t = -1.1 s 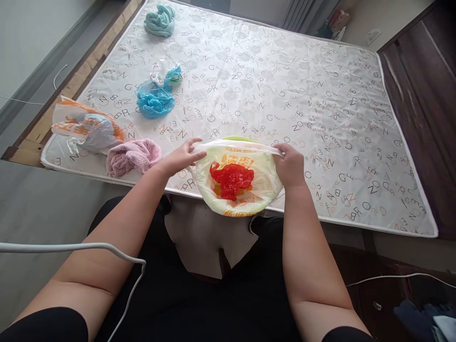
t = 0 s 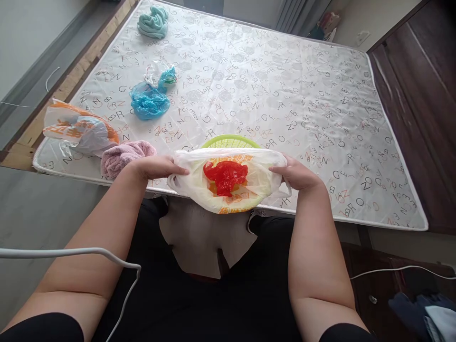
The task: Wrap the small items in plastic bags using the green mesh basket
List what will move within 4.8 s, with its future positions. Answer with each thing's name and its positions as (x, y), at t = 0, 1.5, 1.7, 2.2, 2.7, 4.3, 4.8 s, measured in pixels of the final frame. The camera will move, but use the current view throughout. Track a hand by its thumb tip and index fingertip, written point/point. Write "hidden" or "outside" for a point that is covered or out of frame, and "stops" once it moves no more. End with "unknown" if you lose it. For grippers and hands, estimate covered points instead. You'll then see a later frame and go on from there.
white plastic bag with orange print and red contents: (228, 179) (225, 135) (230, 141) (228, 138) (229, 133) (227, 146) (221, 147)
left hand: (190, 173)/(193, 165) (177, 139)/(176, 141) (181, 131)/(187, 138) (159, 122)/(171, 126) (144, 114)/(162, 121) (195, 115)/(189, 102) (152, 106)/(158, 105)
right hand: (267, 169)/(268, 157) (285, 134)/(286, 144) (305, 134)/(296, 142) (314, 143)/(307, 151) (322, 132)/(308, 133) (236, 142)/(250, 108) (257, 133)/(251, 133)

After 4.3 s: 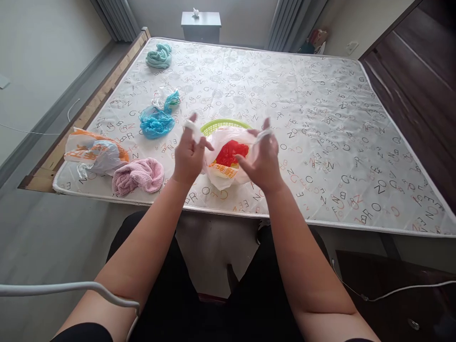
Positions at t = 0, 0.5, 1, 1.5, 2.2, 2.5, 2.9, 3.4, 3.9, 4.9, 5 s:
white plastic bag with orange print and red contents: (229, 159) (223, 160) (231, 157) (231, 163) (229, 167) (224, 166) (229, 167) (221, 166) (226, 170) (222, 164) (222, 165)
left hand: (197, 134)/(191, 122) (158, 127)/(164, 126) (190, 130)/(192, 130) (237, 170)/(237, 155) (241, 191)/(245, 185) (236, 182)/(239, 176) (229, 153)/(233, 159) (240, 162)/(235, 167) (236, 168)/(234, 169) (231, 156)/(229, 158) (234, 163)/(232, 162)
right hand: (237, 155)/(248, 123) (257, 145)/(252, 145) (273, 137)/(265, 127) (226, 155)/(226, 152) (245, 142)/(247, 144) (235, 157)/(241, 134) (239, 154)/(240, 138) (227, 156)/(219, 151) (233, 162)/(228, 158) (225, 163)/(227, 160) (227, 165)/(228, 157)

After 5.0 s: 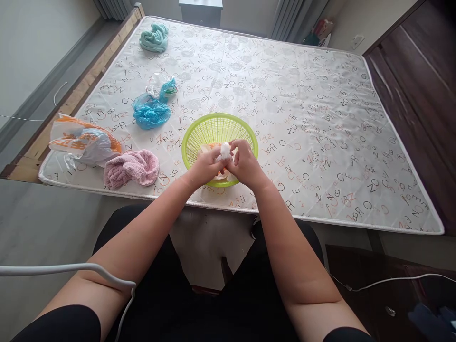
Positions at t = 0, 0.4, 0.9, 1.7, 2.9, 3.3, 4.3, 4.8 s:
white plastic bag with orange print and red contents: (220, 160) (224, 161) (228, 163) (227, 141) (228, 152) stops
left hand: (232, 158)/(230, 157) (234, 166)/(233, 164) (226, 158)/(225, 159) (180, 135)/(183, 142) (217, 158)/(210, 143) stops
right hand: (225, 160)/(226, 152) (229, 163)/(224, 155) (231, 159)/(237, 159) (271, 142)/(275, 148) (255, 156)/(258, 149) stops

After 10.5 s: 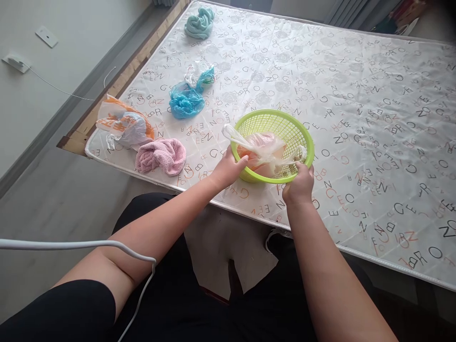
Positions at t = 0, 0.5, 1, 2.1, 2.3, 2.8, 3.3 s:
green mesh basket: (272, 146) (272, 147) (272, 147) (277, 148) (280, 150) (281, 147) (297, 161)
white plastic bag with orange print and red contents: (264, 154) (262, 154) (262, 153) (266, 155) (269, 156) (276, 152) (277, 164)
left hand: (248, 157)/(243, 144) (248, 157)/(243, 144) (248, 157)/(243, 144) (245, 142)/(244, 139) (258, 157)/(255, 150) (257, 165)/(257, 145) (261, 177)/(268, 159)
right hand: (297, 163)/(301, 155) (297, 161)/(300, 154) (296, 162)/(300, 155) (299, 163)/(304, 157) (293, 167)/(307, 157) (309, 154)/(309, 149) (270, 179)/(273, 160)

